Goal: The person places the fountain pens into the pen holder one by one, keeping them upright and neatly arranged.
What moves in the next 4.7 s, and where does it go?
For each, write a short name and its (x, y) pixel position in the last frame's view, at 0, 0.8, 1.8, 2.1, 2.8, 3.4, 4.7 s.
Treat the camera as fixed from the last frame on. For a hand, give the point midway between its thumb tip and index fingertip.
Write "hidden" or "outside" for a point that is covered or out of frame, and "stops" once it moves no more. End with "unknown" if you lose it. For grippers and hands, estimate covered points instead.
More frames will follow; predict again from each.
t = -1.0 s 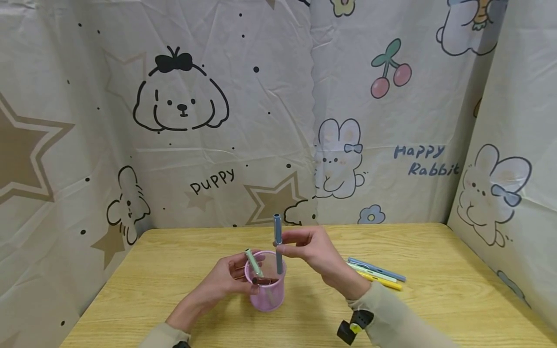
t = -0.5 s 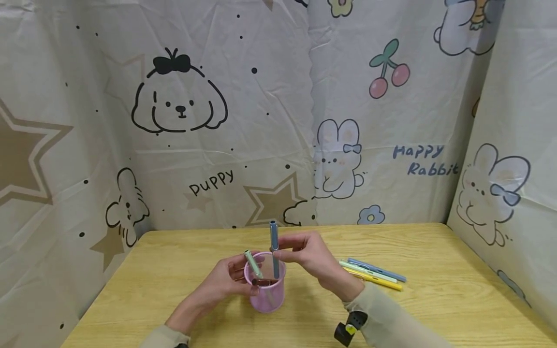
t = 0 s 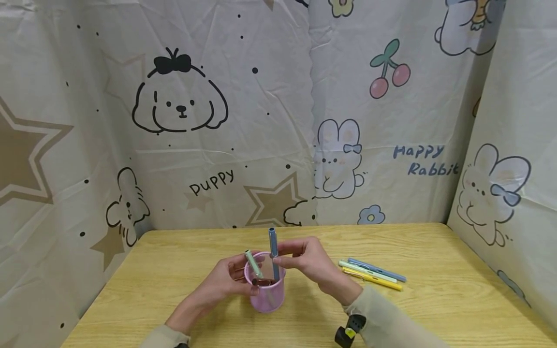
blue fountain pen: (274, 255) (268, 289) stops
right hand: (272, 253) (281, 259) (332, 274) (342, 278) (363, 279) (364, 277) (364, 287)

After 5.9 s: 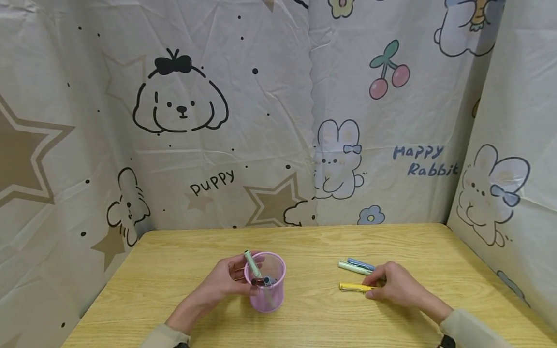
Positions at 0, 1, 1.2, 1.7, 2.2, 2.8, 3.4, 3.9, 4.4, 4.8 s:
yellow fountain pen: (370, 288) (361, 282) (359, 280) (355, 280) (347, 278) (338, 275) (329, 272) (311, 262) (297, 250) (283, 243)
right hand: (361, 289) (353, 281) (352, 279) (347, 276) (340, 275) (333, 271) (324, 268) (309, 260) (294, 249) (281, 242)

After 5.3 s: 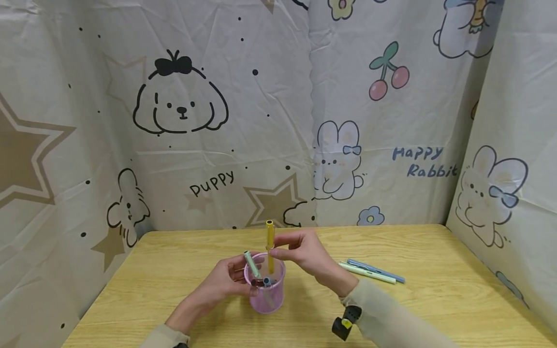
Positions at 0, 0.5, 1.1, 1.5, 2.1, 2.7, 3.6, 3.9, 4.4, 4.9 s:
yellow fountain pen: (271, 247) (267, 254) (266, 262) (266, 275) stops
light green fountain pen: (367, 274) (367, 274) (367, 274) (367, 274) (367, 274) (367, 274) (368, 275) (367, 277) (365, 282) (365, 289)
right hand: (269, 246) (266, 250) (265, 255) (277, 257) (331, 254) (355, 267) (360, 272) (359, 273) (357, 280) (356, 282)

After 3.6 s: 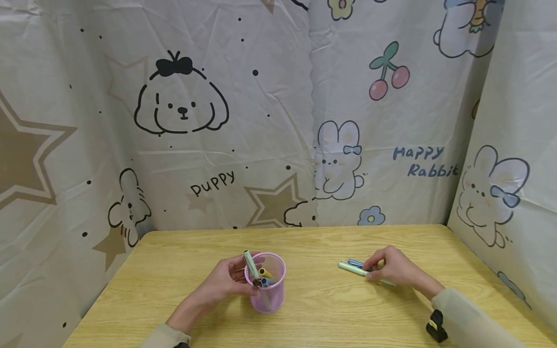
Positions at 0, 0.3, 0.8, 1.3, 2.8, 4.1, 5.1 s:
light green fountain pen: (366, 274) (366, 276) (364, 282) (363, 286) (361, 287) (361, 289) (352, 282)
right hand: (361, 272) (360, 273) (358, 280) (357, 282) (352, 287) (350, 288) (344, 280)

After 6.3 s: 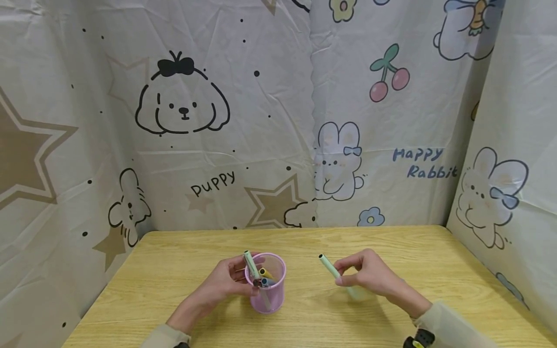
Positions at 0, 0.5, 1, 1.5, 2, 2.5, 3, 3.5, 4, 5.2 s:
light green fountain pen: (338, 276) (331, 275) (320, 268) (308, 258) (291, 244) (279, 245) (275, 251) (276, 257) (277, 268) (279, 269)
right hand: (331, 273) (323, 270) (315, 264) (304, 254) (289, 240) (276, 242) (270, 247) (271, 251) (277, 258) (362, 265)

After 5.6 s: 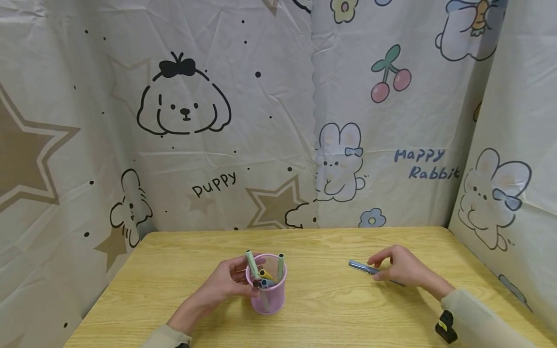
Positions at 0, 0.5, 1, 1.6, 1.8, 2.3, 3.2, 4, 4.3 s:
right hand: (366, 268) (370, 271) (369, 272) (369, 273) (370, 274) (369, 276) (367, 279) stops

